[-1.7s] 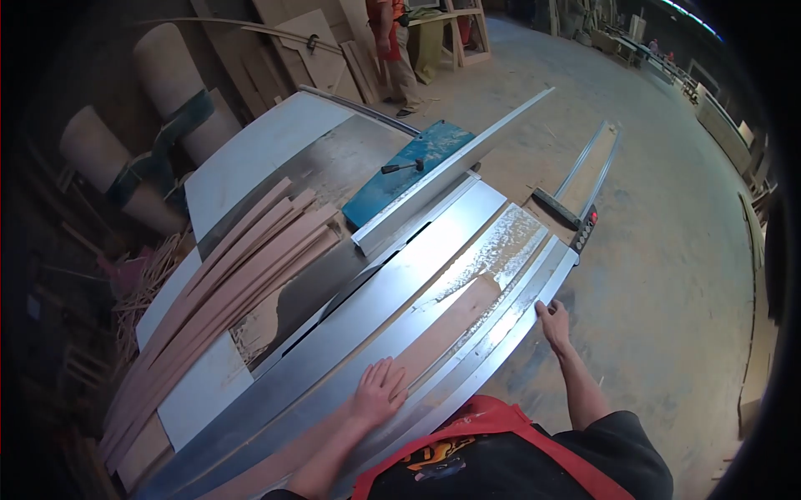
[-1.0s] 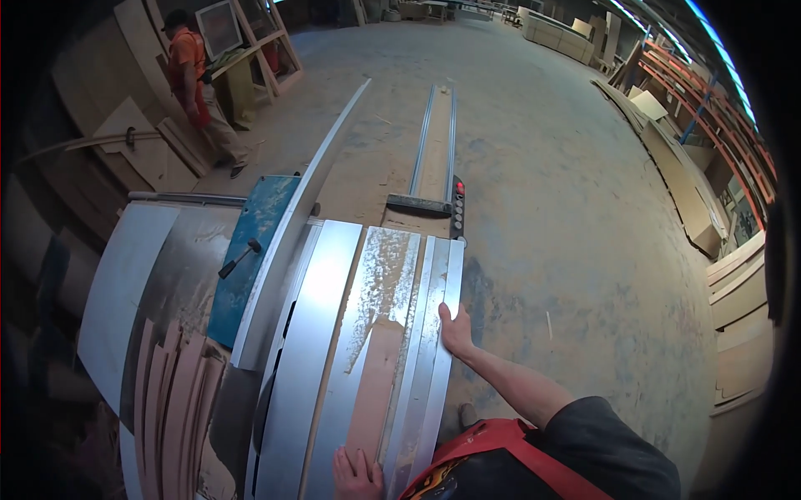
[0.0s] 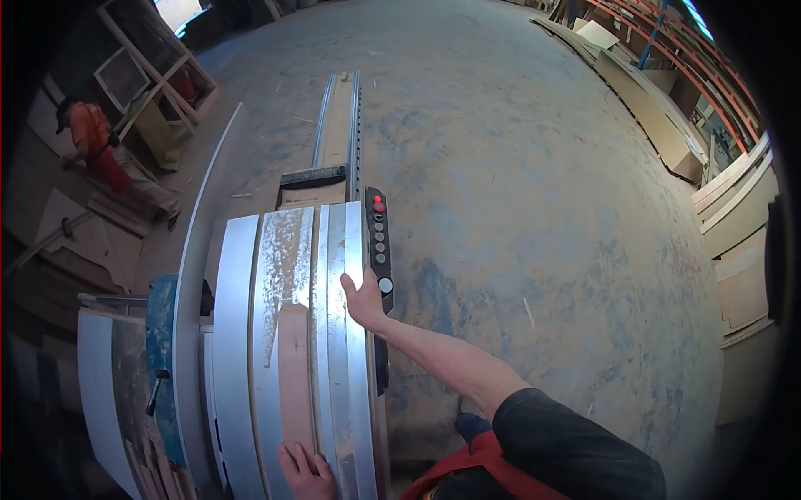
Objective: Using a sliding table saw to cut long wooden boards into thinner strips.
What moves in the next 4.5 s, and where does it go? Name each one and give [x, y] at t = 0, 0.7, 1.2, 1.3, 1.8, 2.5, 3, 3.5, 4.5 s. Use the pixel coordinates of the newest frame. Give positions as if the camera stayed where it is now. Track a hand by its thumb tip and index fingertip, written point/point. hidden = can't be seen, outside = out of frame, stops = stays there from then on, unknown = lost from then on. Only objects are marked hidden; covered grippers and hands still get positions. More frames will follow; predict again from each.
long wooden board: [302, 465] [288, 338] [294, 231] [299, 212] [303, 147] [318, 93] [316, 105] stops
aluminium sliding saw table: [297, 467] [266, 328] [273, 200] [281, 178] [292, 122] [306, 112] [308, 133] [307, 154] [307, 154]
left hand: [322, 461]/[297, 443] [291, 279]/[274, 268] [302, 163]/[289, 157] [307, 145]/[294, 140] [314, 89]/[304, 84] [329, 38]/[320, 38] [329, 59]/[320, 60] [345, 117]/[355, 129] [346, 69]/[354, 78]
right hand: [345, 276]/[361, 263] [334, 153]/[343, 153] [341, 92]/[347, 94] [343, 85]/[348, 88] [345, 54]/[349, 56] [352, 25]/[354, 30] [362, 18]/[368, 23] [358, 29]/[364, 36] [353, 14]/[355, 10]

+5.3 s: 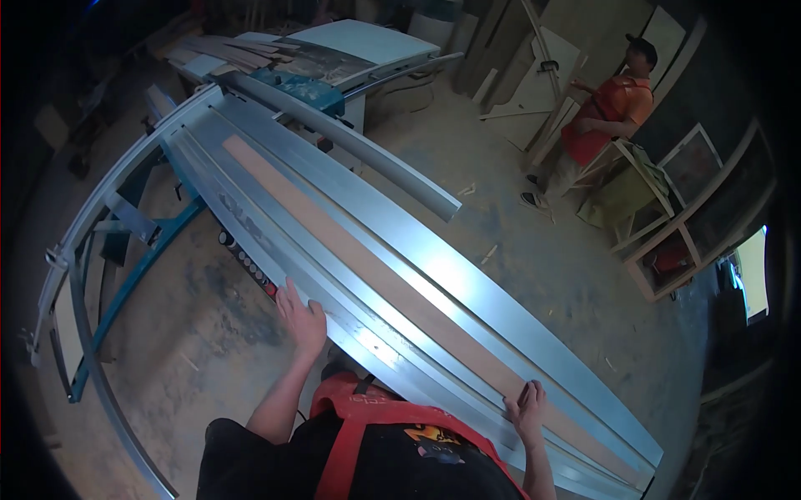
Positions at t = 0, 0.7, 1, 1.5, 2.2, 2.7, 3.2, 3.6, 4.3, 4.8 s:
long wooden board: [373, 272] [377, 221] [378, 222] [361, 186] [353, 181] [348, 177] [345, 181] [345, 184] [370, 221] [383, 223]
aluminium sliding saw table: [365, 275] [365, 275] [365, 275] [365, 275] [365, 275] [365, 275] [365, 275] [365, 275] [324, 243] [331, 248]
left hand: [309, 301]/[286, 279] [325, 159]/[316, 150] [320, 160]/[312, 152] [309, 145]/[304, 137] [297, 138]/[294, 132] [293, 137]/[290, 130] [289, 134]/[288, 128] [288, 130]/[288, 125] [283, 129]/[282, 124] [308, 144]/[306, 138]
right hand: [507, 401]/[531, 383] [470, 285]/[492, 271] [477, 273]/[500, 259] [454, 248]/[477, 239] [435, 239]/[459, 228] [427, 234]/[447, 219] [396, 226]/[406, 207] [381, 224]/[391, 198] [371, 207]/[381, 188] [358, 199]/[369, 180]

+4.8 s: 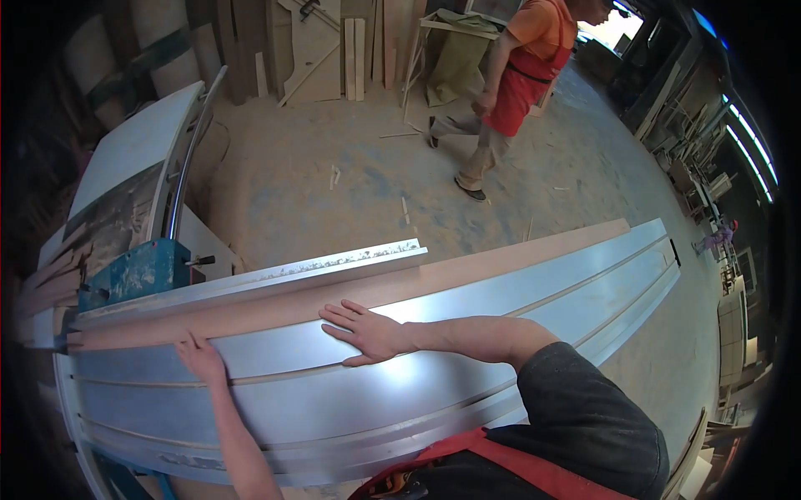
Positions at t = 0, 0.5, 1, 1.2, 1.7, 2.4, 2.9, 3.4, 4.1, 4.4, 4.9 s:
long wooden board: [328, 297] [321, 310] [247, 341] [239, 346] [353, 299] [381, 289] [289, 313] [228, 321] [231, 373] [194, 346] [171, 356]
aluminium sliding saw table: [332, 385] [337, 394] [280, 412] [278, 411] [362, 382] [382, 373] [327, 391] [282, 394] [283, 416] [279, 395] [234, 412]
left hand: [197, 337]/[185, 330] [242, 334]/[223, 332] [194, 350]/[177, 352] [191, 344]/[176, 346] [185, 334]/[178, 342] [288, 322]/[276, 327] [244, 329]/[224, 329] [212, 333]/[190, 333] [218, 391]/[196, 392] [229, 372]/[203, 364] [186, 377]/[164, 371]
right hand: [346, 363]/[325, 326] [309, 378]/[288, 340] [352, 385]/[332, 356] [413, 373]/[398, 341] [399, 355]/[385, 321] [391, 354]/[379, 324] [605, 266]/[606, 271] [593, 243]/[593, 247] [582, 273]/[579, 280] [561, 265]/[560, 274] [532, 277]/[530, 285]

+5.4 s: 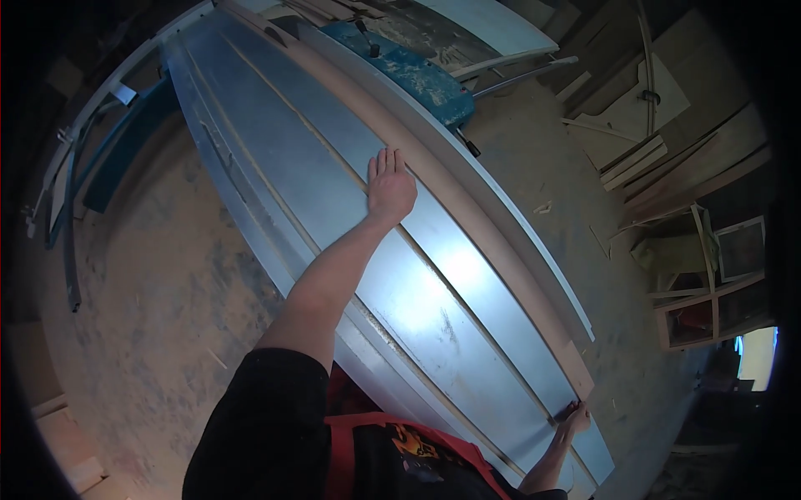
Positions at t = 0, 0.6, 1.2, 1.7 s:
long wooden board: [398, 140] [381, 102] [429, 117] [380, 83]
left hand: [405, 174]/[396, 151] [379, 132]/[374, 110] [417, 146]/[414, 127] [389, 121]/[386, 105]
right hand: [583, 401]/[580, 402] [581, 368]/[577, 367] [580, 337]/[580, 333] [559, 328]/[562, 322]

